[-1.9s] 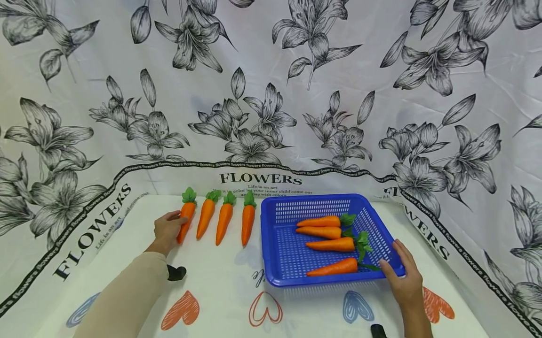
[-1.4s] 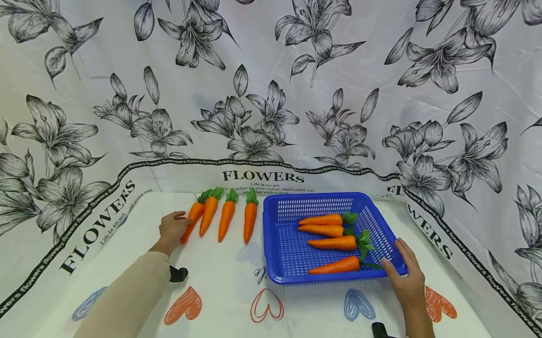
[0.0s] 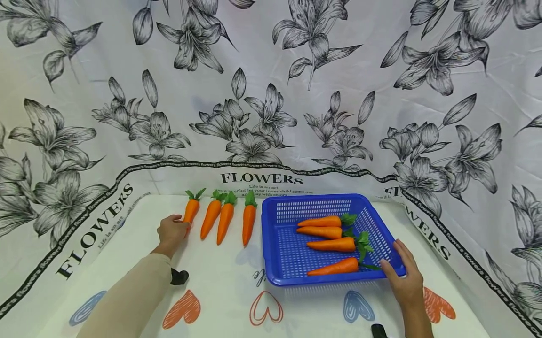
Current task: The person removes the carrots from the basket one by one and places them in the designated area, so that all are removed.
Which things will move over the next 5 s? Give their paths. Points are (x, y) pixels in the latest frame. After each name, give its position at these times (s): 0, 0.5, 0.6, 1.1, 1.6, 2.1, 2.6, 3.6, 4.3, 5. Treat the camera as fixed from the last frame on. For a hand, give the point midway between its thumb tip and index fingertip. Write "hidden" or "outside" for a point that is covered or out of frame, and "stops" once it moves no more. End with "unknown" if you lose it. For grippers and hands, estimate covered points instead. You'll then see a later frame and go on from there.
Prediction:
left hand: (177, 222) (175, 226) (175, 226) (177, 217) (196, 200) (219, 188) (251, 183) (298, 190) (311, 195) (316, 209)

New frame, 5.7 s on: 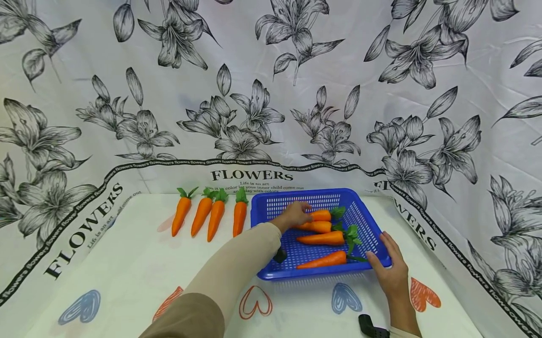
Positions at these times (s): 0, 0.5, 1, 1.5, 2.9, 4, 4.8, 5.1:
orange toy carrot: (319, 216) (321, 219) (320, 220) (320, 224) (323, 193) (298, 176) (284, 176) (265, 184)
left hand: (307, 215) (309, 225) (311, 227) (309, 233) (314, 197) (287, 182) (270, 188) (252, 195)

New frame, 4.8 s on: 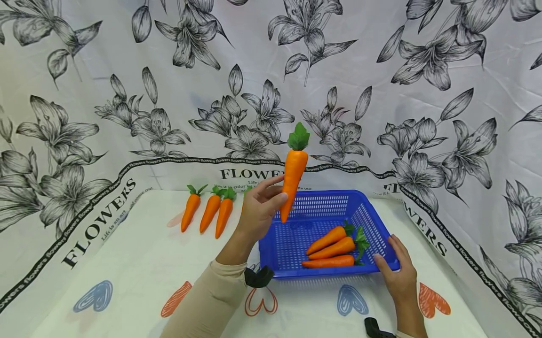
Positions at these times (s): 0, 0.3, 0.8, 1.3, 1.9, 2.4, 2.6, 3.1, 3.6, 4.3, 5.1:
orange toy carrot: (293, 176) (274, 183) (244, 193) (221, 205) (214, 215) (219, 219) (220, 224) (225, 229) (229, 237) (235, 249) (238, 256)
left hand: (279, 187) (261, 193) (232, 204) (210, 217) (204, 226) (209, 230) (212, 234) (218, 242) (221, 248) (227, 258) (228, 265)

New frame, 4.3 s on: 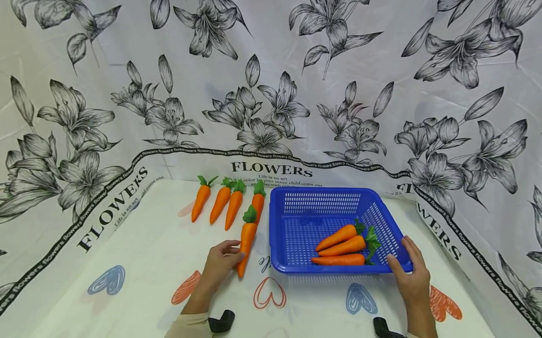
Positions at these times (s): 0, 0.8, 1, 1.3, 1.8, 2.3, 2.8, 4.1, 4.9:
orange toy carrot: (246, 241) (249, 248) (248, 249) (247, 249) (246, 249) (246, 250) (254, 222) stops
left hand: (237, 250) (237, 257) (237, 258) (237, 258) (236, 257) (234, 256) (232, 254) (278, 229) (325, 203)

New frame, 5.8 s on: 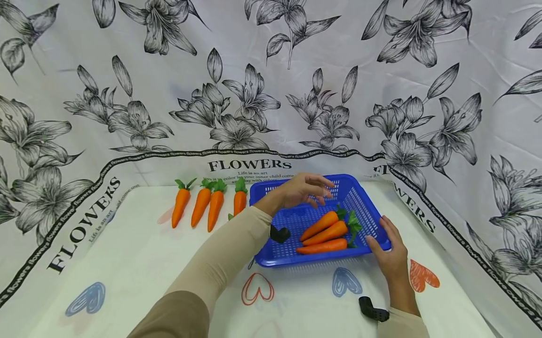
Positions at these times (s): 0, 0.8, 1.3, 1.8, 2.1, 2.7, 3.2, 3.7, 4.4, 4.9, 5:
orange toy carrot: (323, 223) (323, 223) (324, 223) (327, 226) (326, 227) (327, 226) (329, 221) (334, 213) (338, 206) (335, 202) (334, 201)
left hand: (326, 190) (326, 210) (323, 221) (324, 223) (323, 225) (324, 225) (325, 218) (329, 210) (331, 203) (328, 197) (327, 196)

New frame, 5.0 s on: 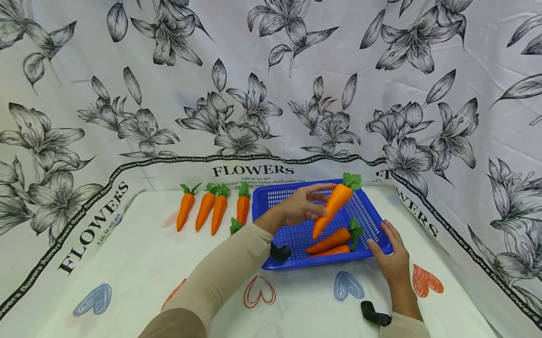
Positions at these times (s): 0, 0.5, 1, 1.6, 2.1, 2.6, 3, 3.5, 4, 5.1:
orange toy carrot: (335, 205) (330, 202) (314, 199) (292, 198) (270, 196) (238, 199) (212, 205) (192, 214) (181, 224) (195, 245)
left hand: (327, 200) (321, 196) (305, 194) (282, 193) (259, 191) (224, 195) (199, 201) (177, 210) (166, 221) (184, 242)

